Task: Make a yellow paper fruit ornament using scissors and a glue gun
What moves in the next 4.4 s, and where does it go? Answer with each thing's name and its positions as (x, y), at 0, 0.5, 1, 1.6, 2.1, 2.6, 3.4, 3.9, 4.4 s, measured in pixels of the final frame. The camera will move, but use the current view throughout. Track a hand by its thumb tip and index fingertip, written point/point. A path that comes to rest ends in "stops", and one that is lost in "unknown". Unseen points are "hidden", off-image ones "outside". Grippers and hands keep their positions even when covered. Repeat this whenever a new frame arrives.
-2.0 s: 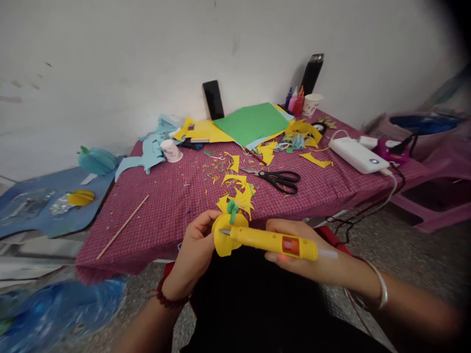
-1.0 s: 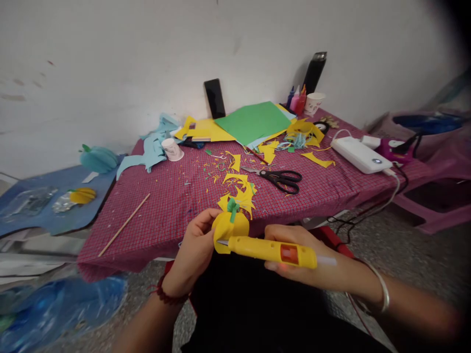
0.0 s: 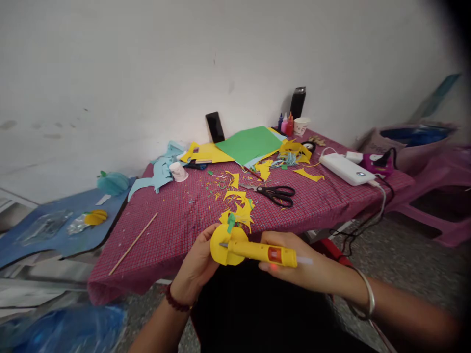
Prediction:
yellow glue gun: (260, 252) (257, 251) (258, 247) (259, 245) (259, 243) (257, 255) (290, 202) (312, 192) (319, 195)
yellow paper fruit ornament with green stem: (227, 243) (229, 246) (231, 246) (231, 246) (230, 246) (231, 244) (217, 233) (215, 228) (235, 211)
left hand: (231, 236)/(230, 230) (235, 236)/(237, 232) (236, 240)/(233, 231) (235, 238)/(233, 231) (234, 238)/(232, 231) (235, 239)/(232, 232) (217, 226)/(219, 219) (214, 230)/(211, 219) (241, 215)/(232, 202)
right hand: (260, 267)/(270, 262) (257, 267)/(266, 262) (259, 264)/(268, 259) (259, 259)/(266, 256) (258, 257)/(265, 253) (258, 271)/(267, 265) (297, 213)/(291, 203) (322, 193)/(311, 192) (261, 224)/(255, 197)

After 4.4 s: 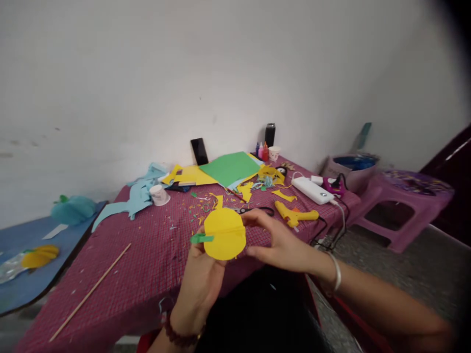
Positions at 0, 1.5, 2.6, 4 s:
yellow paper fruit ornament with green stem: (223, 234) (229, 250) (230, 253) (231, 261)
left hand: (228, 239)/(220, 226) (222, 254)/(218, 252) (223, 251)/(217, 249) (233, 242)/(222, 261)
right hand: (248, 247)/(241, 220) (232, 252)/(235, 252) (229, 244)/(239, 246) (232, 250)/(240, 251)

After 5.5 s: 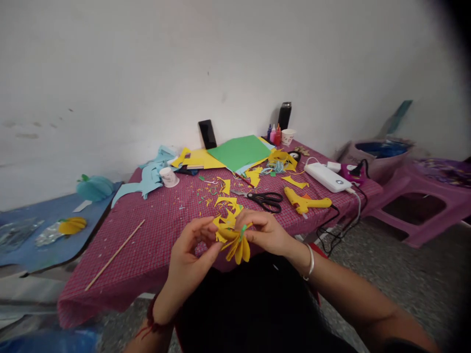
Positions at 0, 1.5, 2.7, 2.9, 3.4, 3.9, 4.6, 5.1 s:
yellow paper fruit ornament with green stem: (235, 242) (238, 234) (229, 230) (229, 233) (233, 235) stops
left hand: (219, 241)/(216, 224) (227, 238)/(225, 222) (223, 235)/(211, 225) (224, 235)/(214, 235) (223, 235)/(222, 240) (221, 235)/(216, 238) (230, 238)/(220, 234) (230, 242)/(220, 220)
right hand: (242, 238)/(239, 236) (241, 230)/(243, 230) (236, 225)/(234, 211) (242, 230)/(238, 231) (238, 232)/(246, 238) (237, 237)/(243, 234) (233, 247)/(240, 234) (240, 238)/(245, 241)

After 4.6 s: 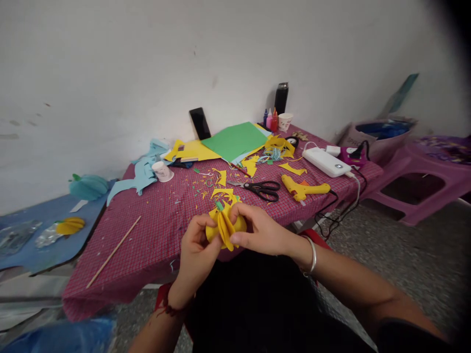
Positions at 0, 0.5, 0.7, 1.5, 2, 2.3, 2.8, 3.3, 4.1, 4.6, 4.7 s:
left hand: (224, 232)/(214, 228) (225, 236)/(212, 215) (221, 231)/(217, 229) (223, 234)/(220, 235) (224, 228)/(220, 232) (218, 222)/(214, 227) (216, 222)/(214, 225) (215, 225)/(211, 229) stops
right hand: (227, 241)/(234, 227) (234, 231)/(239, 234) (233, 232)/(235, 238) (228, 239)/(236, 235) (234, 225)/(230, 216) (224, 253)/(228, 226) (230, 247)/(231, 228) (229, 245)/(229, 231) (229, 249)/(232, 232) (232, 244)/(231, 234) (232, 245)/(232, 235)

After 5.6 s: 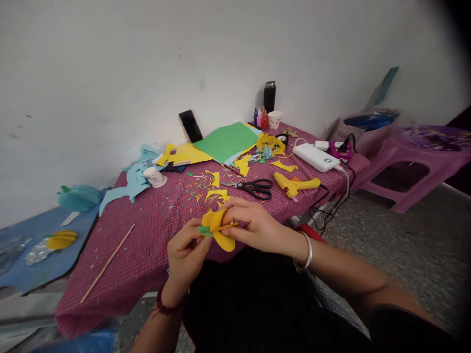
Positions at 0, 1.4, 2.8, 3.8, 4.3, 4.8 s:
yellow paper fruit ornament with green stem: (218, 229) (216, 226) (216, 215) (214, 223) stops
left hand: (213, 236)/(215, 235) (211, 232)/(212, 231) (209, 228)/(216, 228) (209, 225)/(208, 244) (215, 234)/(215, 248) (212, 233)/(212, 252)
right hand: (222, 231)/(224, 234) (225, 246)/(233, 240) (222, 220)/(228, 224) (221, 223)/(232, 231) (219, 228)/(224, 234) (220, 228)/(221, 233)

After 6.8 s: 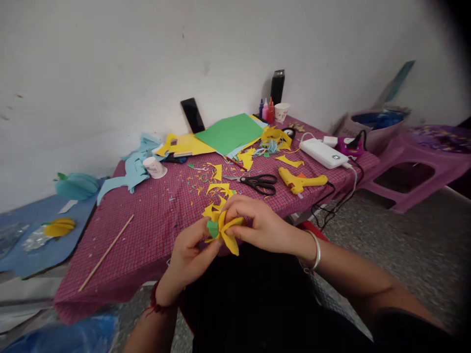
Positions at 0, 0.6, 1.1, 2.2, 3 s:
yellow paper fruit ornament with green stem: (224, 231) (218, 241) (222, 244) (225, 271) (223, 253)
left hand: (221, 238)/(221, 241) (213, 247)/(219, 260) (219, 255)/(227, 271) (212, 263)/(228, 272) (213, 252)/(223, 261)
right hand: (227, 229)/(230, 230) (227, 245)/(224, 249) (228, 239)/(227, 248) (220, 264)/(228, 265) (219, 254)/(232, 252)

